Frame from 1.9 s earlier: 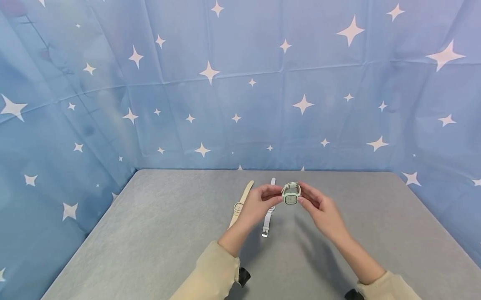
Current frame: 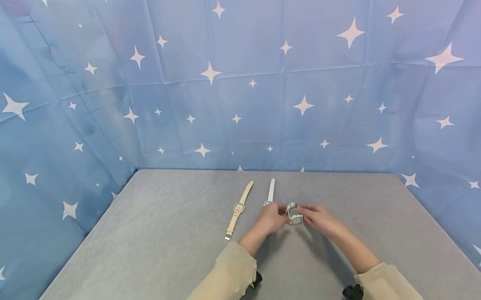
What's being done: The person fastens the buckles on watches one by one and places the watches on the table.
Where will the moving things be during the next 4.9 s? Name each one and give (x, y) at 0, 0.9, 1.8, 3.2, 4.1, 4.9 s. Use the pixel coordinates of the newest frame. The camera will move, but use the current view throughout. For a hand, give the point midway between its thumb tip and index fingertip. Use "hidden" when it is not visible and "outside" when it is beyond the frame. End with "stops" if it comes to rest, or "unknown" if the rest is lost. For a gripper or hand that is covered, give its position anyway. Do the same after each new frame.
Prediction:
left hand: (296, 216) (280, 209) (271, 212) (271, 216) (272, 219) (275, 220)
right hand: (305, 209) (303, 200) (288, 189) (276, 195) (284, 192) (286, 189)

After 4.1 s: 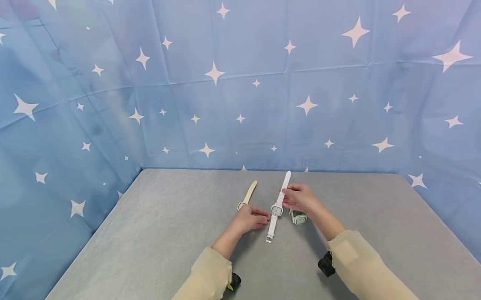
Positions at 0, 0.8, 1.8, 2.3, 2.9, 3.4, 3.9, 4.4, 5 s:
left hand: (275, 218) (278, 220) (274, 215) (279, 219) (272, 205) (268, 200) (266, 194) (267, 192) (272, 197)
right hand: (288, 192) (289, 189) (296, 185) (292, 186) (291, 195) (295, 193) (295, 197) (292, 201) (291, 205)

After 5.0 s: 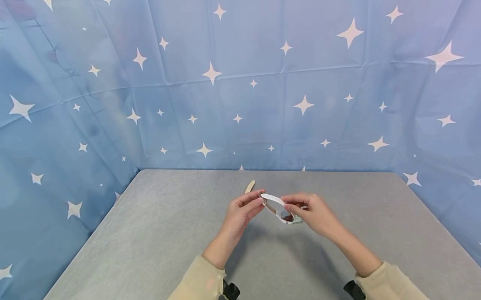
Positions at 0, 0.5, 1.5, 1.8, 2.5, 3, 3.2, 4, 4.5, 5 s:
white watch: (280, 211) (280, 214) (271, 225) stops
left hand: (269, 196) (276, 201) (283, 211) (284, 215) (284, 221) (284, 220) (284, 219) (281, 214) stops
right hand: (288, 204) (286, 205) (283, 210) (283, 213) (291, 209) (287, 212) (288, 211) (291, 206) (290, 208) (287, 213)

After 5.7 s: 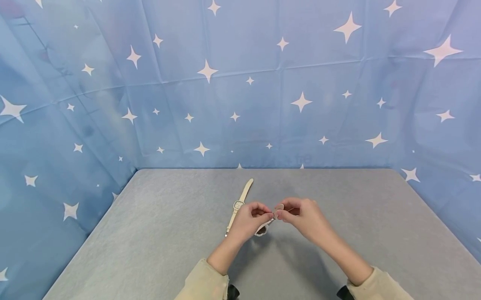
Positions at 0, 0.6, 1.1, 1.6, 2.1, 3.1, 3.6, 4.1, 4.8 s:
right hand: (282, 213) (282, 211) (283, 210) (281, 214) (285, 208) (282, 203) (284, 203) (284, 205) (285, 209)

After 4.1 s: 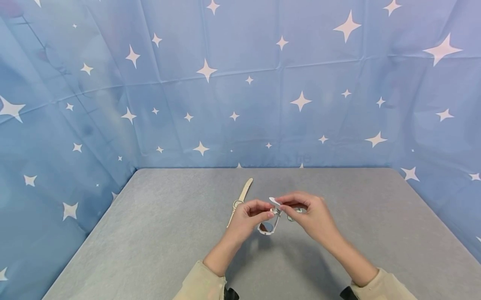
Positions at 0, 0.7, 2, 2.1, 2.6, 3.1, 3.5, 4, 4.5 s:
right hand: (284, 204) (285, 208) (287, 213) stops

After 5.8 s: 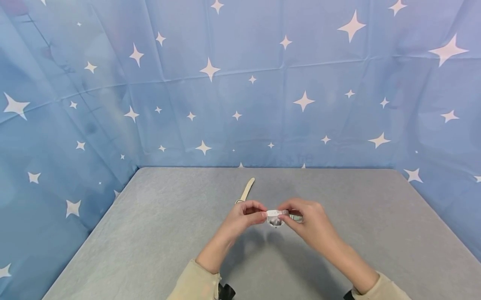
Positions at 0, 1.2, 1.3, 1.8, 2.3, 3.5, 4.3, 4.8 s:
left hand: (273, 214) (276, 219) (276, 219) (276, 216) (277, 216) (280, 217) stops

